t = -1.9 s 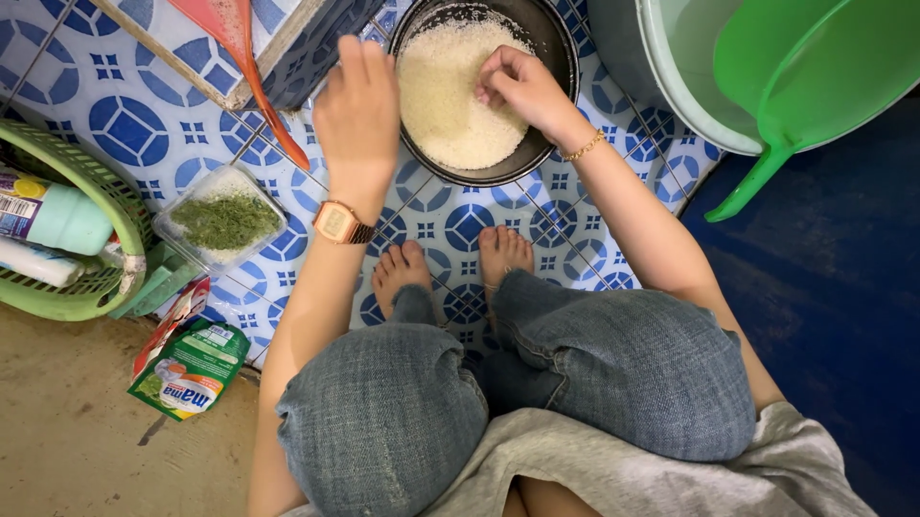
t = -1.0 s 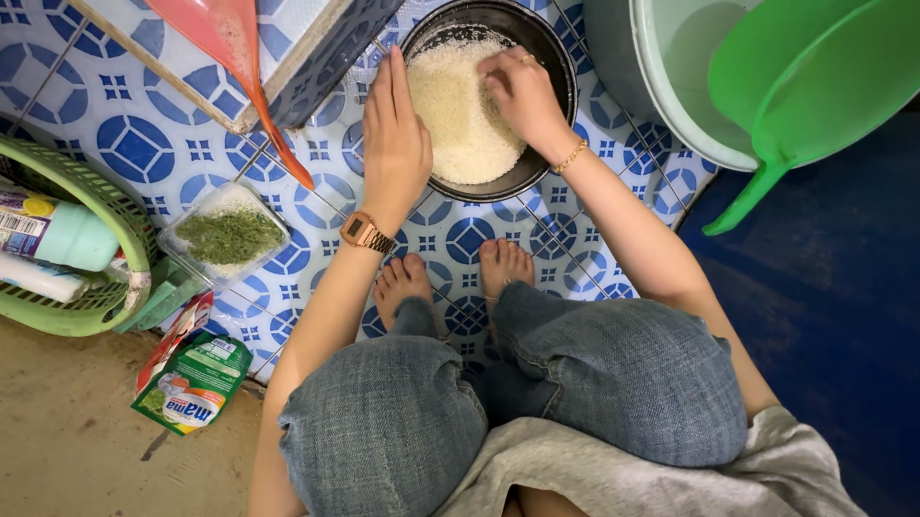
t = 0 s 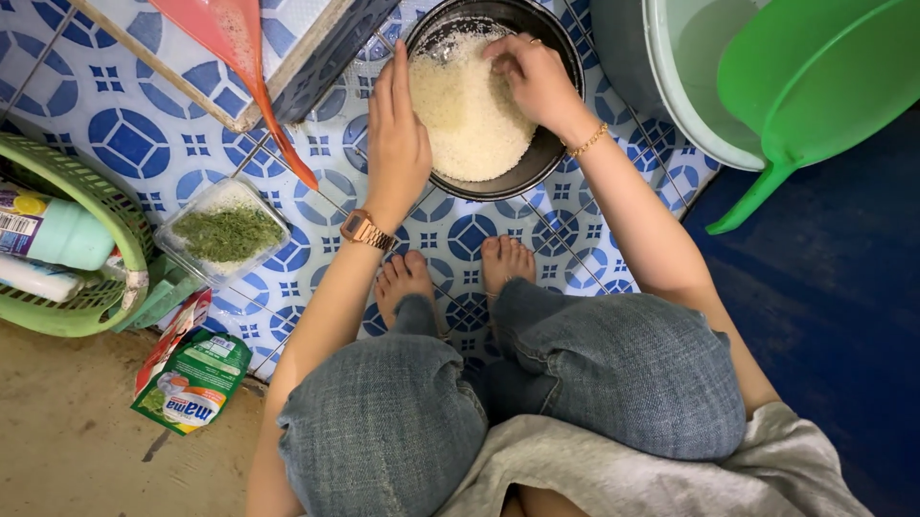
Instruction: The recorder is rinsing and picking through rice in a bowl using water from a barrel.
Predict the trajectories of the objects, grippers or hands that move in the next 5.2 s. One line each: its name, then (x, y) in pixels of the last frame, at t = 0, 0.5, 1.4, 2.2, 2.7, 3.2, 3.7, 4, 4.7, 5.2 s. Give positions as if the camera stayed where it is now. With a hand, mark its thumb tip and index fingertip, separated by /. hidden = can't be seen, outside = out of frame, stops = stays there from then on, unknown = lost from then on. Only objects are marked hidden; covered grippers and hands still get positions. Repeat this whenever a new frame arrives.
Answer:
left hand: (411, 117)/(395, 46) (402, 121)/(394, 46) (406, 119)/(394, 47) (407, 117)/(395, 48) (407, 119)/(394, 49) (407, 117)/(396, 50) (407, 119)/(394, 49) (407, 119)/(395, 50) (465, 114)/(459, 102) (472, 114)/(464, 109)
right hand: (511, 68)/(486, 54) (481, 96)/(453, 71) (466, 167)/(499, 103) (466, 171)/(514, 114) (471, 161)/(500, 108) (487, 102)/(484, 95) (477, 110)/(481, 100) (479, 108)/(480, 102) (489, 101)/(480, 105) (490, 100)/(476, 107)

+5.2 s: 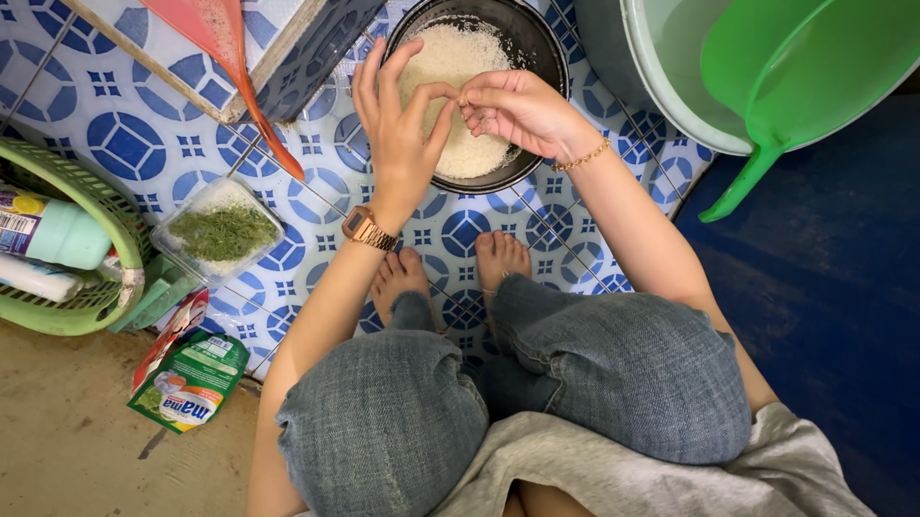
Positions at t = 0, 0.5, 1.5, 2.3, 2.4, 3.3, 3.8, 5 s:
left hand: (455, 103)/(447, 99) (463, 107)/(451, 98) (365, 88)/(347, 87) (403, 99)/(373, 42) (402, 101)/(372, 44) (404, 103)/(372, 42) stops
right hand: (473, 91)/(461, 98) (471, 96)/(456, 99) (487, 82)/(491, 93) (480, 76)/(473, 48) (476, 74)/(468, 51) (459, 77)/(459, 71) (482, 71)/(468, 72) (482, 69)/(471, 71)

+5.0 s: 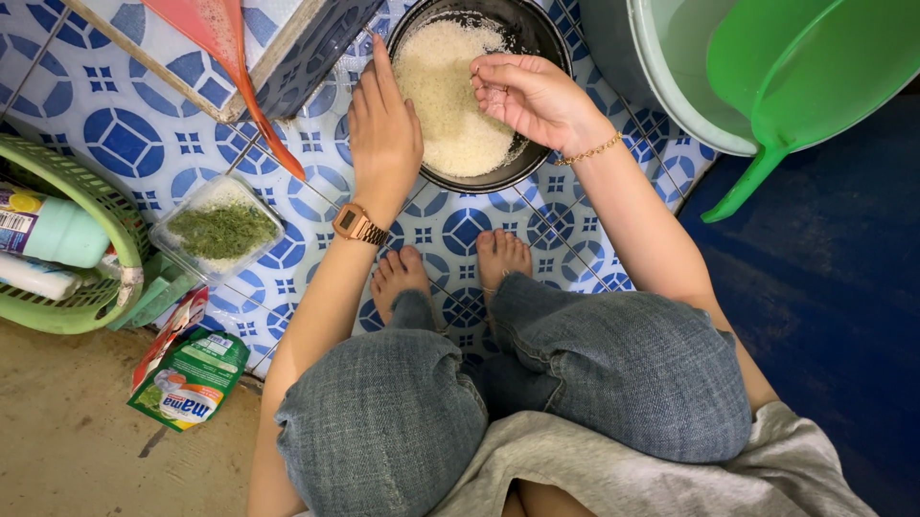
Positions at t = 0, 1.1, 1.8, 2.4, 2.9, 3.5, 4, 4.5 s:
left hand: (408, 104)/(370, 41) (465, 105)/(454, 86) (463, 103)/(453, 88) (463, 105)/(454, 96) (462, 99)/(454, 87) (458, 100)/(450, 90) (452, 88)/(446, 81) (424, 77)/(433, 67)
right hand: (484, 67)/(473, 69) (476, 86)/(467, 88) (476, 86)/(466, 89) (477, 83)/(465, 87) (477, 83)/(468, 89) (472, 87)/(469, 89) (479, 76)/(468, 83) (482, 74)/(472, 80)

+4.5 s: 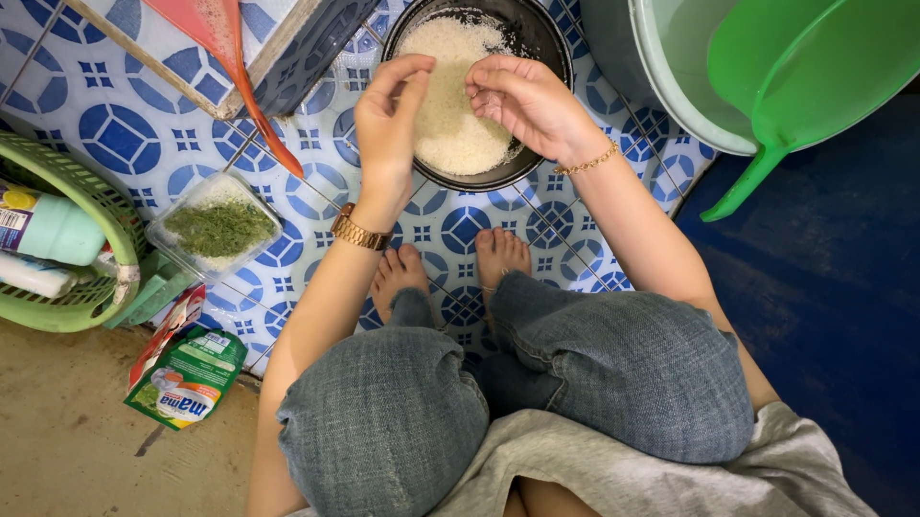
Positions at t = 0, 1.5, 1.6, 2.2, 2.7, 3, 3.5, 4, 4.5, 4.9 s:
left hand: (423, 76)/(432, 65) (418, 106)/(364, 50) (417, 112)/(366, 52) (437, 146)/(364, 46) (429, 149)/(369, 48) (430, 148)/(370, 48) (428, 147)/(371, 48) (427, 148)/(372, 48) (432, 148)/(368, 49) (442, 120)/(423, 59)
right hand: (481, 73)/(471, 79) (480, 83)/(475, 81) (498, 70)/(483, 51) (461, 64)/(445, 33) (495, 69)/(486, 67) (493, 84)/(489, 82) (488, 115)/(483, 110) (483, 119)/(484, 115) (485, 112)/(483, 106) (474, 111)/(470, 111)

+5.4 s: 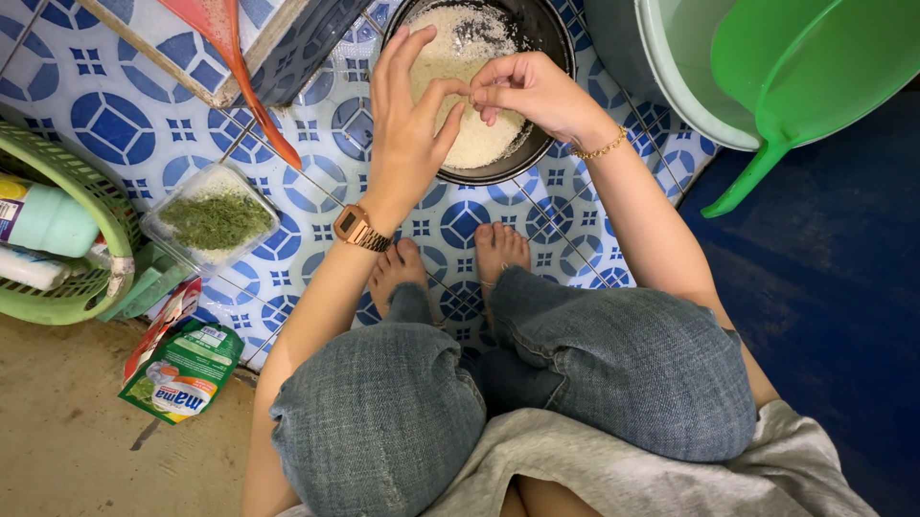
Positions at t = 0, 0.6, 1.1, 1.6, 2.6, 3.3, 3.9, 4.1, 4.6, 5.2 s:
left hand: (463, 105)/(460, 90) (463, 105)/(454, 91) (434, 94)/(426, 86) (374, 77)/(361, 74) (407, 115)/(369, 44) (422, 109)/(389, 39) (455, 106)/(455, 90) (428, 87)/(417, 83) (374, 88)/(366, 59) (409, 125)/(371, 39)
right hand: (477, 98)/(468, 100) (474, 102)/(468, 101) (487, 86)/(478, 88) (481, 92)/(485, 90) (431, 67)/(431, 56) (448, 85)/(448, 75) (468, 102)/(462, 98) (477, 85)/(476, 78) (492, 78)/(484, 73) (424, 56)/(418, 36)

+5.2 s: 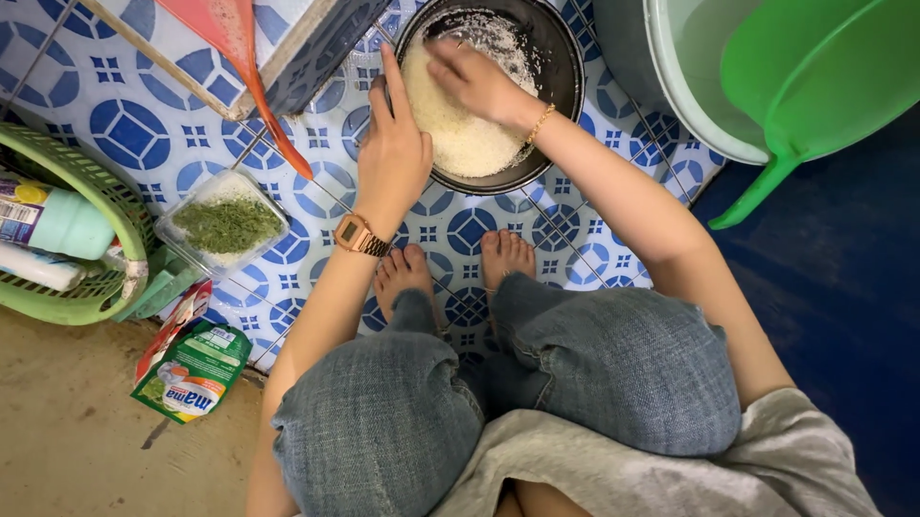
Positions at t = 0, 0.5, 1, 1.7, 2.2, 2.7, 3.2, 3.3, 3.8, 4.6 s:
left hand: (418, 135)/(381, 53) (414, 132)/(383, 53) (413, 131)/(384, 55) (416, 130)/(384, 56) (415, 131)/(383, 54) (426, 123)/(390, 56) (459, 124)/(458, 101) (471, 129)/(467, 112) (467, 129)/(463, 122) (412, 101)/(403, 97)
right hand: (433, 66)/(428, 46) (490, 78)/(485, 71) (491, 109)/(486, 101) (485, 142)/(480, 133) (483, 141)/(481, 132) (483, 131)/(481, 123) (485, 125)/(480, 123) (486, 124)/(481, 124) (487, 124)/(482, 124) (489, 106)/(484, 106)

